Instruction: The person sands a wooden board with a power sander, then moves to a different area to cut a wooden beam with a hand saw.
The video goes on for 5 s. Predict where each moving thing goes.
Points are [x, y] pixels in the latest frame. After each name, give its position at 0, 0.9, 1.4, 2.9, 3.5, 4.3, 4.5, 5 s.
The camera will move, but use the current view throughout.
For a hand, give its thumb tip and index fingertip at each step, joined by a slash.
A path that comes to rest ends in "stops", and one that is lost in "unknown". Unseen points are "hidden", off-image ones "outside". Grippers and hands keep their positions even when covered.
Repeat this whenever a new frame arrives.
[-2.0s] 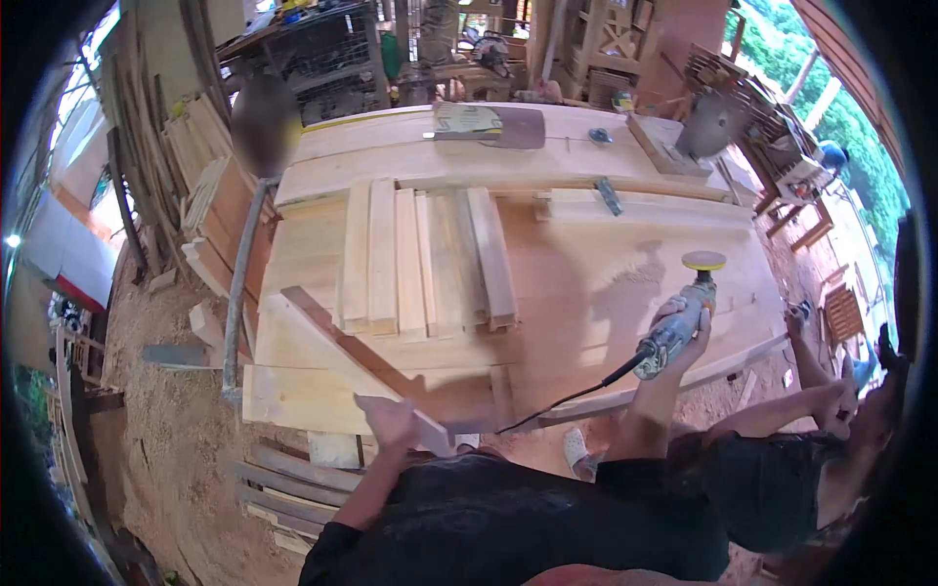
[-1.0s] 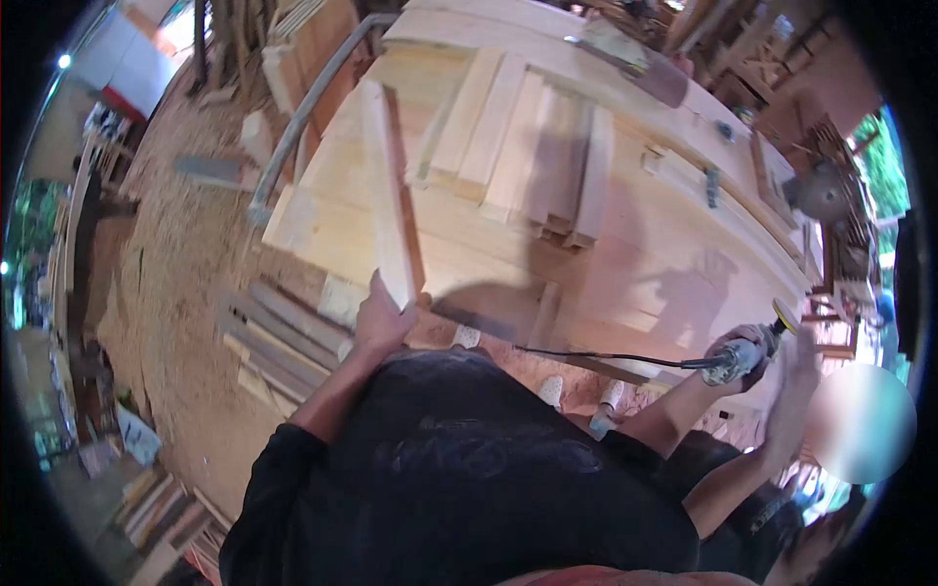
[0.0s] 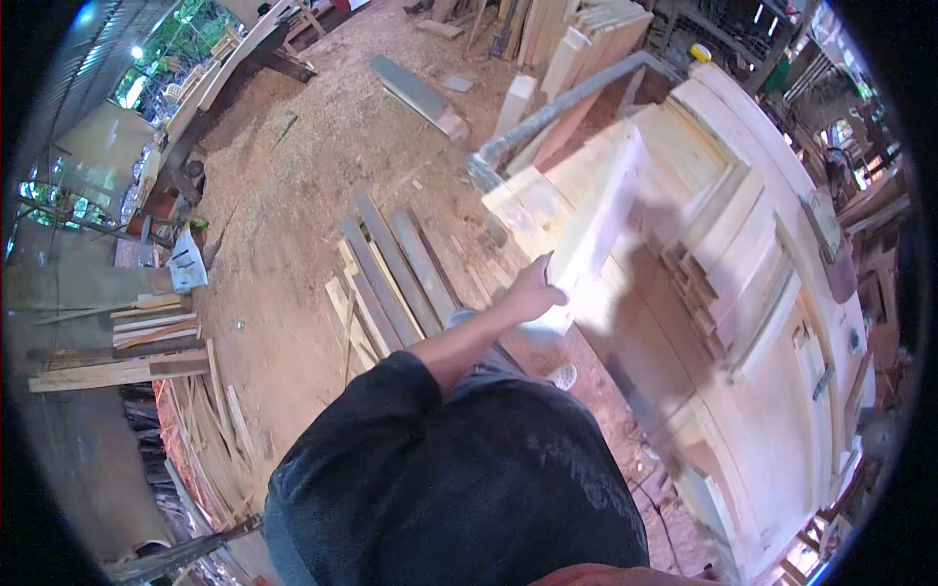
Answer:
short pale wooden board: [594, 234] [386, 139] [349, 87] [181, 156] [147, 180] [134, 191] stops
left hand: [565, 295]/[561, 263] [309, 207]/[312, 184] [301, 147]/[306, 147] [173, 180]/[178, 182] [157, 182]/[152, 197] [142, 198]/[140, 205] [137, 197]/[135, 203] [135, 189]/[133, 194]
right hand: [752, 526]/[754, 525] [451, 88]/[430, 92] [385, 43]/[371, 53] [171, 142]/[173, 150] [149, 178]/[153, 182] [172, 154]/[176, 152] [181, 154]/[186, 150] [168, 157]/[172, 155]

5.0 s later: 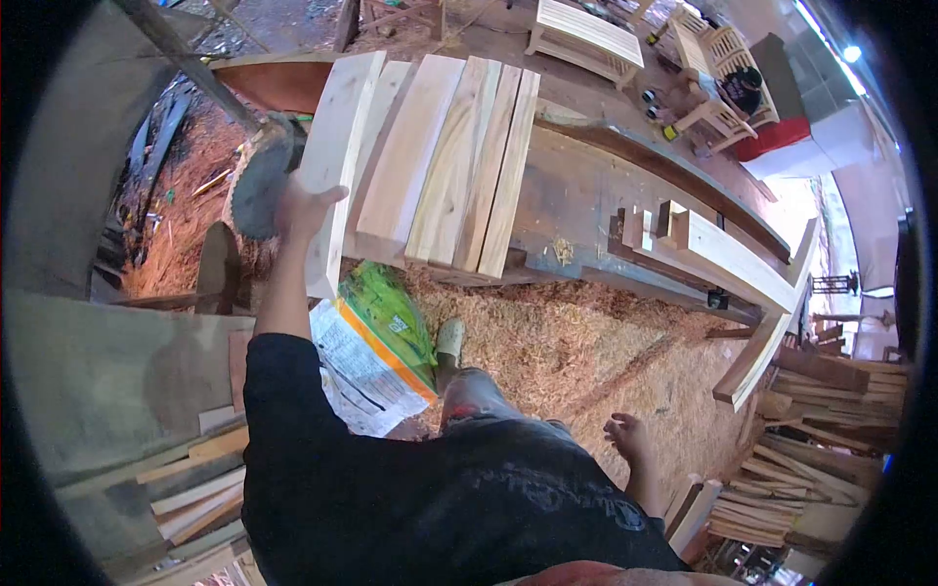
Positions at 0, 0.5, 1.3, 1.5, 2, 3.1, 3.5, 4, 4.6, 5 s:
short pale wooden board: [334, 164] [363, 148] [343, 204] [344, 191] [352, 170] [399, 140] stops
left hand: [346, 193]/[312, 174] [369, 163]/[354, 150] [336, 248]/[327, 209] [340, 245]/[335, 226] [340, 232]/[337, 214] [582, 378]/[582, 358] [600, 434]/[595, 419] [685, 430]/[684, 421] [745, 438]/[744, 431] [762, 434]/[761, 425]
right hand: [607, 423]/[611, 418] [589, 425]/[593, 423] [585, 421]/[595, 415] [590, 416]/[596, 414] [588, 407]/[594, 404] [597, 486]/[595, 484] [578, 539]/[573, 540] [639, 524]/[634, 522] [675, 522]/[670, 524] [747, 482]/[744, 484]

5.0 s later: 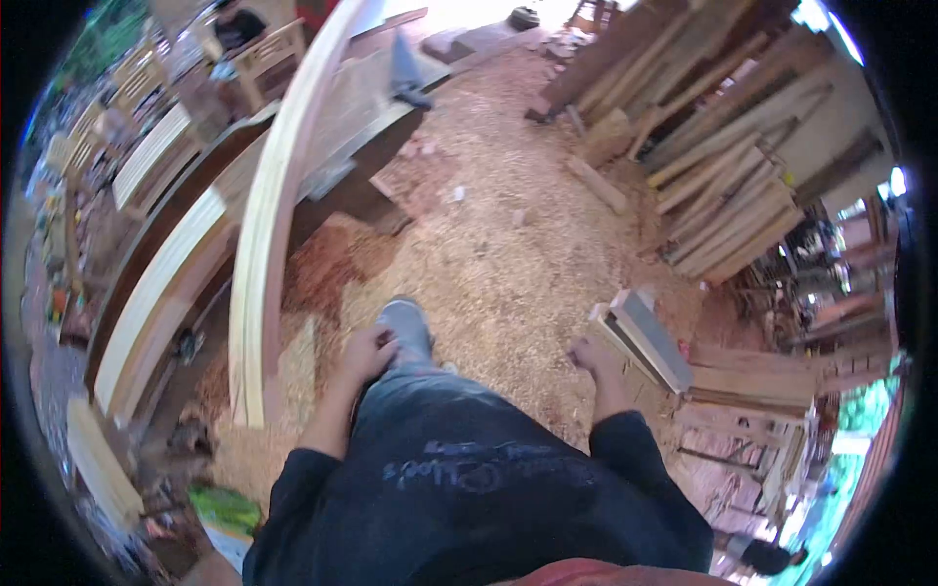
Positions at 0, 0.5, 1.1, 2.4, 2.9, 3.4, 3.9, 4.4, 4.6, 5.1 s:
bundle of long pale wooden beams: [271, 190] [302, 108] [293, 127] [273, 180] [286, 145] [302, 114] [283, 129] [291, 132] [298, 128] [269, 119]
hand saw: [406, 73] [406, 73] [406, 73] [406, 73] [396, 62] [391, 56] [344, 24] stops
left hand: [399, 347]/[391, 334] [315, 144]/[311, 136] [305, 120]/[276, 112] [278, 192]/[244, 178] [273, 188]/[241, 173] [279, 169]/[248, 162] [279, 130]/[260, 124] [286, 141]/[271, 136] [291, 142]/[275, 140] [252, 130]/[236, 120]
right hand: [570, 343]/[568, 350] [531, 270]/[537, 277] [477, 131]/[480, 135] [403, 109]/[410, 101] [402, 107]/[409, 102] [400, 104]/[413, 101] [343, 51]/[320, 45] [318, 57]/[305, 62] [327, 55]/[309, 59] [329, 44]/[305, 44]

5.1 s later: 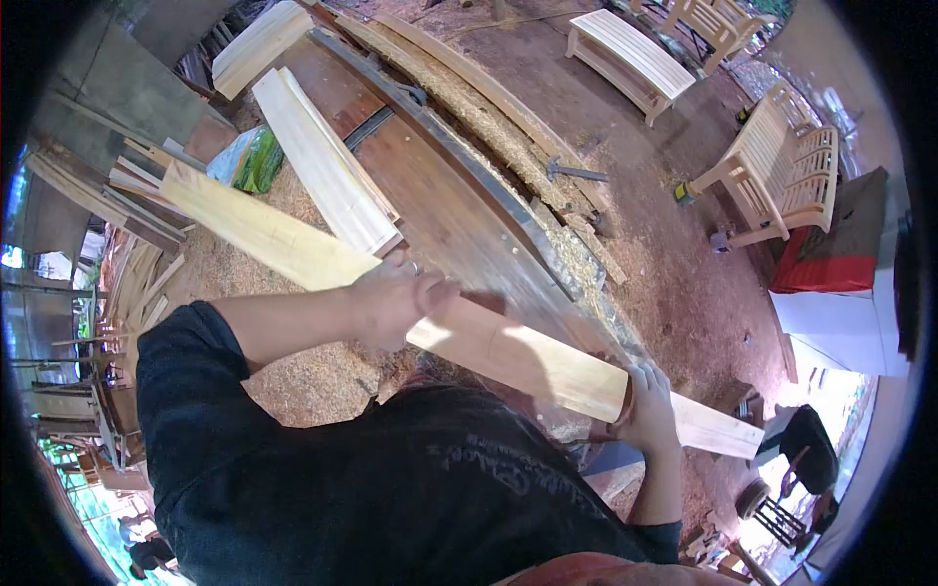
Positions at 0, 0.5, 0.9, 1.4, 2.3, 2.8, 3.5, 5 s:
bundle of long pale wooden beams: [466, 331] [484, 256] [474, 242] [462, 254] [466, 217] [494, 207] stops
long pale wooden plank: [322, 164] [322, 164] [322, 164] [322, 164] [322, 164] [320, 166] [412, 321] [541, 417]
hand saw: [616, 457] [616, 457] [616, 457] [616, 457] [616, 457] [616, 457] [616, 457] outside
left hand: [399, 334]/[447, 288] [446, 222]/[494, 210] [436, 199]/[476, 191] [482, 258]/[505, 246] [376, 162]/[392, 134] [334, 204]/[367, 184] [387, 328]/[426, 301] [536, 453]/[544, 417]
right hand: [615, 411]/[629, 368] [605, 387]/[633, 344] [566, 365]/[591, 327] [494, 286]/[525, 249] [567, 344]/[599, 313] [529, 446]/[560, 441] [532, 451]/[515, 436] [522, 568]/[517, 578]

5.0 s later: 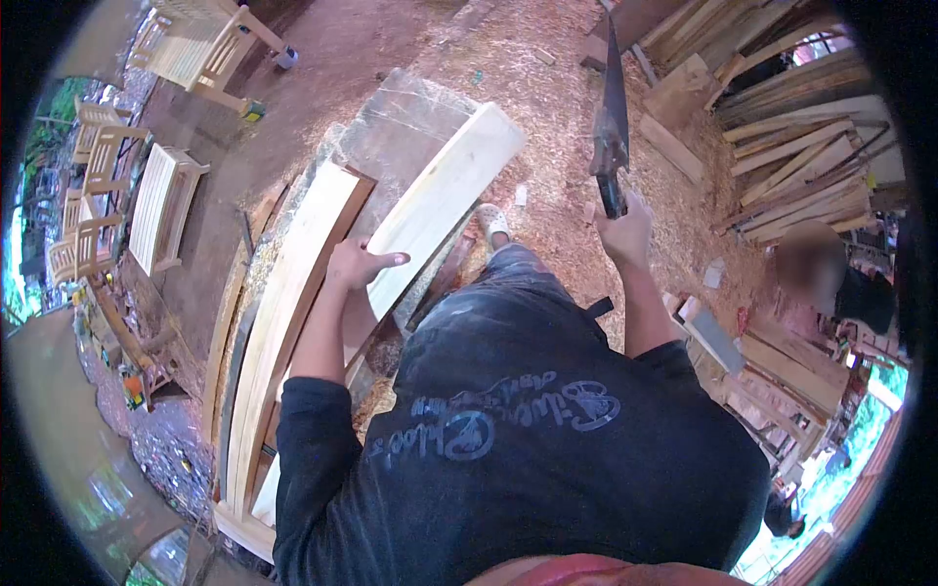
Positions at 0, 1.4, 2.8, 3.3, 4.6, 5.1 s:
long pale wooden plank: [393, 252] [331, 230] [371, 191] [362, 234] [362, 234] [345, 210]
hand saw: [611, 125] [613, 87] [628, 226] [613, 302] [631, 182] [603, 240]
left hand: [406, 263]/[379, 258] [403, 194]/[380, 149] [428, 137]/[411, 102] [392, 307]/[349, 298] [536, 94]/[535, 89] [469, 109]/[447, 87]
right hand: [598, 207]/[618, 208] [626, 156]/[633, 161] [600, 300]/[610, 291] [632, 332]/[638, 325] [642, 239]/[652, 232] [608, 294]/[614, 283]

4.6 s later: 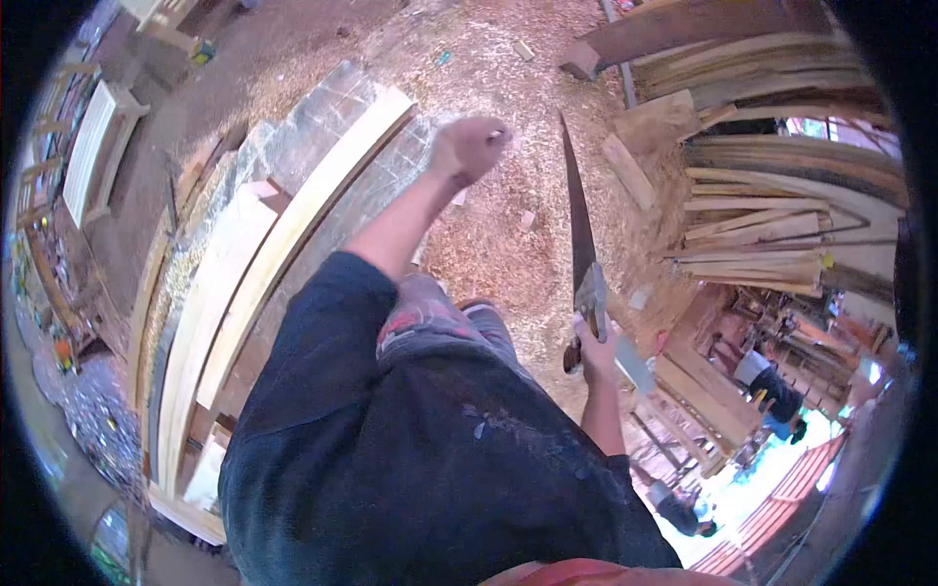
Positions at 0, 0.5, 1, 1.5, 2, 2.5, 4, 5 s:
long pale wooden plank: [293, 227] [268, 205] [289, 173] [290, 175] [310, 152] [311, 169] [333, 187] [315, 199]
hand saw: [583, 256] [548, 323] [552, 391] [508, 347] [466, 400] [456, 372] [385, 259] [394, 240]
left hand: [506, 143]/[507, 133] [417, 156]/[396, 117] [385, 145]/[372, 109] [385, 171]/[369, 127] [388, 136]/[381, 110] [416, 142]/[389, 105] [391, 95]/[376, 102] [392, 94]/[373, 106]
right hand: [578, 318]/[590, 308] [529, 376]/[538, 362] [497, 439]/[519, 421] [449, 401]/[478, 377] [408, 436]/[448, 415] [399, 424]/[441, 395] [374, 350]/[403, 318] [385, 313]/[408, 284]

